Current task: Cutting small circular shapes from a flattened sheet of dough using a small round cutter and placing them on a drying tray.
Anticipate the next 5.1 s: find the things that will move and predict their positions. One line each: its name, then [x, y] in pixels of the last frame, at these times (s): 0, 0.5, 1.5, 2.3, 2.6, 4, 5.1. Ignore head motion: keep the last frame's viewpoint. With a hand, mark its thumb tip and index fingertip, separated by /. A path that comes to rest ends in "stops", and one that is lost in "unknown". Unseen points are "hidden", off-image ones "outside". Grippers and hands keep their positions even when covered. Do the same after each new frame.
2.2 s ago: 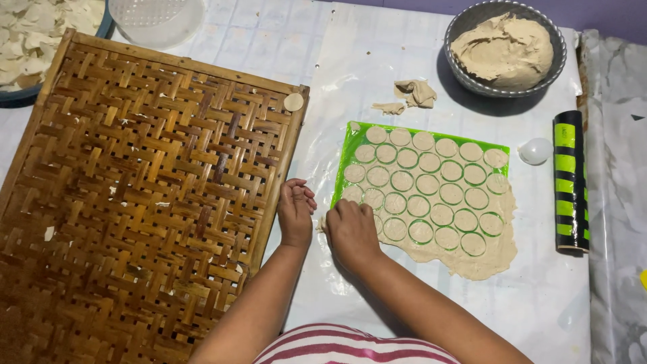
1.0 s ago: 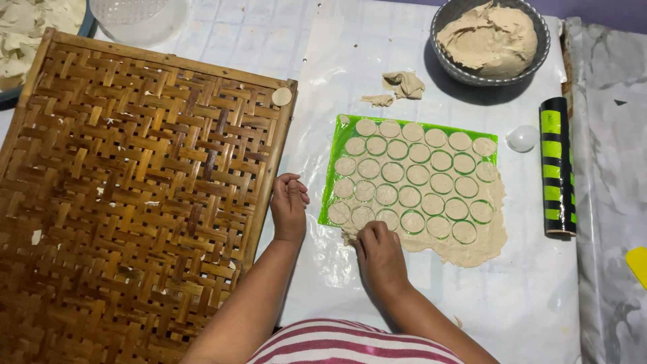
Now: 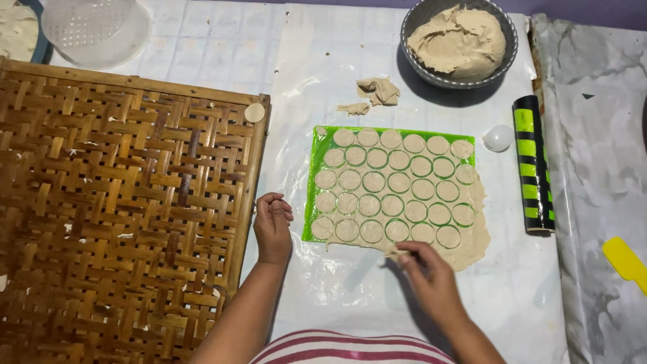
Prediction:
small dough trimming: [396, 255] [366, 264] stops
large dough trimming: [468, 251] [468, 251] [465, 254] [468, 255] [479, 242] [451, 265] [412, 264]
left hand: [278, 201]/[283, 198] [277, 202]/[283, 199] [285, 207]/[287, 206] [289, 207]/[290, 206] [289, 207]/[290, 206] [291, 204]/[295, 205] [292, 204]/[296, 205]
right hand: [405, 258]/[400, 245] [391, 274]/[392, 257] [473, 203]/[481, 199] [470, 212]/[480, 209] [500, 223]/[510, 215] [471, 283]/[477, 274] [413, 300]/[413, 289]

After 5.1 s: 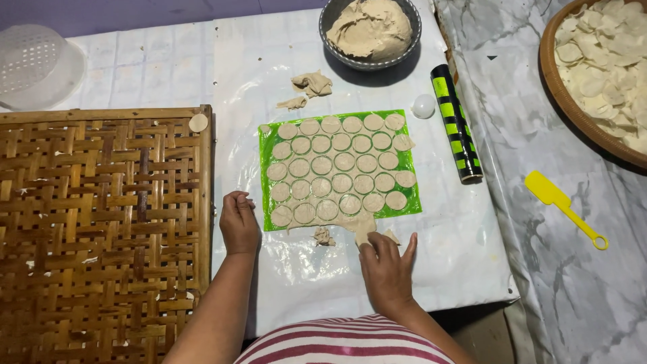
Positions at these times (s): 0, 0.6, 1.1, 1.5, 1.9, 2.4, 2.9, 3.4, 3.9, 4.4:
large dough trimming: [365, 232] [354, 226] [354, 239] [361, 244] [340, 228] [355, 242] [333, 239] [319, 244] [317, 246] [319, 262]
right hand: [367, 260]/[365, 250] [351, 241]/[354, 230] [349, 267]/[346, 253] [386, 255]/[391, 243] [321, 254]/[310, 236] [364, 238]/[367, 221] [321, 268]/[323, 233] [316, 260]/[326, 234] [316, 257]/[326, 232] [323, 279]/[316, 253]

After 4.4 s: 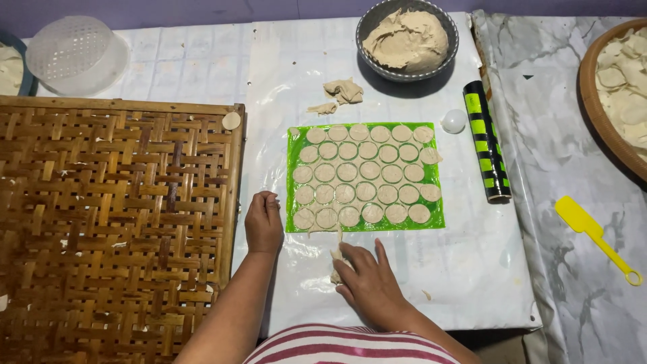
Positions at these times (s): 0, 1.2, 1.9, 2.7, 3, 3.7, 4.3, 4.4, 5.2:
yellow spatula: [593, 233] [593, 233] [590, 230] [602, 227] [475, 198] [463, 178] [441, 172] [432, 182] [385, 199]
large dough trimming: [339, 268] [348, 94] stops
dough round: [429, 156] [429, 156] [429, 156] [429, 156] [429, 156] [433, 156] [405, 158] [391, 173] [338, 194]
left hand: [271, 195]/[274, 197] [272, 190]/[276, 192] [268, 183]/[275, 190] [405, 243]/[401, 245] [402, 239]/[398, 240] [372, 216]/[384, 235] [362, 174]/[385, 178] [364, 166]/[389, 175] [333, 187]/[334, 186]
right hand: [341, 286]/[336, 259] [351, 108]/[352, 84] [586, 247]/[599, 231] [601, 244]/[614, 230] [477, 204]/[475, 187] [462, 178]/[461, 173] [448, 183]/[439, 164] [443, 197]/[427, 175] [391, 209]/[373, 193]

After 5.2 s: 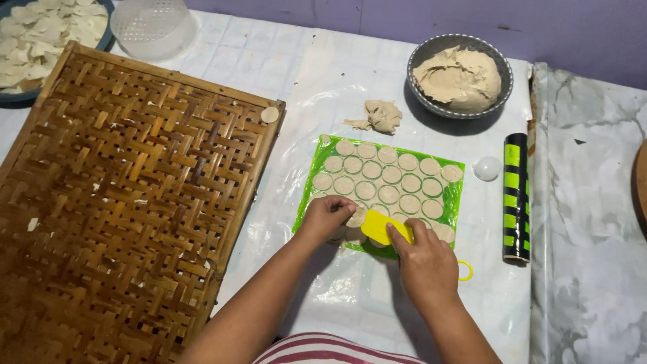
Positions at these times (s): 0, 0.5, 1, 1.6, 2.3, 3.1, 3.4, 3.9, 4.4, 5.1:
yellow spatula: [401, 236] [381, 227] [383, 216] [384, 211] [394, 217] [479, 195] [481, 193] [478, 176] [410, 176] [386, 191]
dough round: [356, 217] [239, 126] [260, 110] [262, 106] [256, 103] stops
dough round: [452, 173] [452, 173] [452, 173] [452, 173] [452, 173] [452, 173] [452, 173] [452, 165] [373, 181] [264, 141]
left hand: [353, 208]/[355, 207] [238, 124]/[241, 122] [251, 112]/[260, 101] [255, 119]/[256, 99] [249, 120]/[245, 82] [331, 197]/[334, 164] [331, 199]/[336, 168] [346, 196]/[350, 171] [365, 166]/[375, 173] [262, 143]/[260, 136]
right hand: [405, 249]/[390, 228] [392, 247]/[385, 228] [393, 241]/[391, 223] [393, 240]/[393, 221] [400, 245]/[400, 226] [474, 205]/[474, 200] [475, 204]/[474, 198] [470, 195]/[470, 180] [412, 208]/[403, 184] [396, 219]/[392, 200]

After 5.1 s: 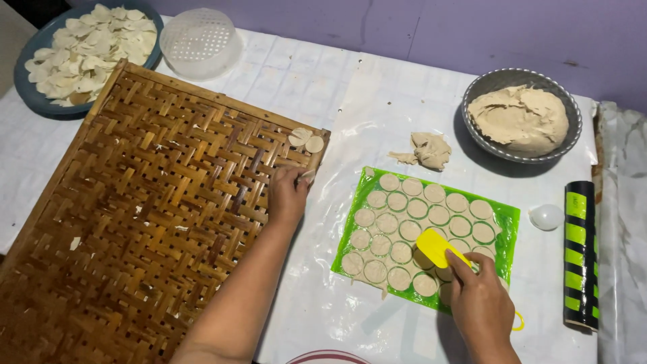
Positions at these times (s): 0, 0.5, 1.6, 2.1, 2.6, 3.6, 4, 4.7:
yellow spatula: [455, 259] [463, 267] [531, 273] [517, 246] [546, 278] [466, 176] [451, 173] [527, 268]
dough round: [307, 176] [300, 154] stops
tiny dough scrap: hidden hidden [496, 227] [497, 225] [510, 252] [443, 148] hidden hidden
left hand: [306, 180]/[305, 173] [301, 160]/[298, 151] [353, 214]/[342, 185] [377, 260]/[376, 232] [393, 288]/[397, 260] [396, 286]/[402, 260] [383, 272]/[390, 249] [393, 282]/[405, 259]
right hand: [454, 278]/[449, 256] [461, 281]/[461, 262] [524, 282]/[528, 271] [515, 252]/[515, 243] [539, 282]/[540, 274] [466, 187]/[475, 168] [455, 189]/[448, 171] [515, 275]/[522, 264]

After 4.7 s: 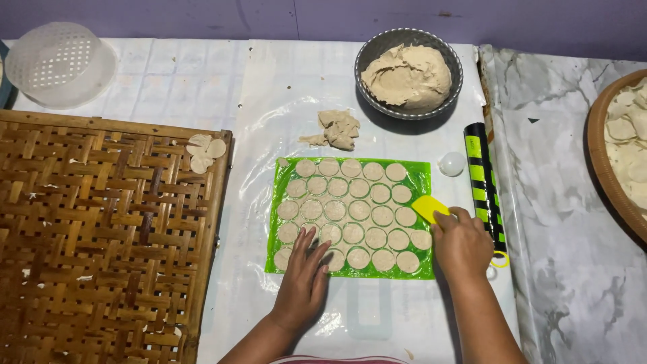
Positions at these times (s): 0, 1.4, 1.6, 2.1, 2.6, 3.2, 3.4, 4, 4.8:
yellow spatula: [443, 217] [388, 220] [377, 222] [373, 228] [385, 229] [388, 228] [394, 227] [428, 193] [420, 182]
dough round: [401, 194] [340, 210] [328, 211] [215, 188] [187, 158] [185, 152] stops
left hand: [324, 268]/[330, 242] [326, 206]/[341, 212] [320, 210]/[323, 209] [214, 189]/[218, 183] [180, 164]/[185, 152] [176, 175]/[177, 148] [179, 176]/[164, 140] [264, 205]/[260, 171] [296, 220]/[294, 191]
right hand: [435, 226]/[439, 214] [379, 239]/[373, 221] [367, 239]/[362, 223] [365, 245]/[365, 229] [380, 244]/[380, 229] [383, 243]/[383, 226] [388, 242]/[390, 226] [423, 204]/[425, 194] [414, 195]/[415, 183]

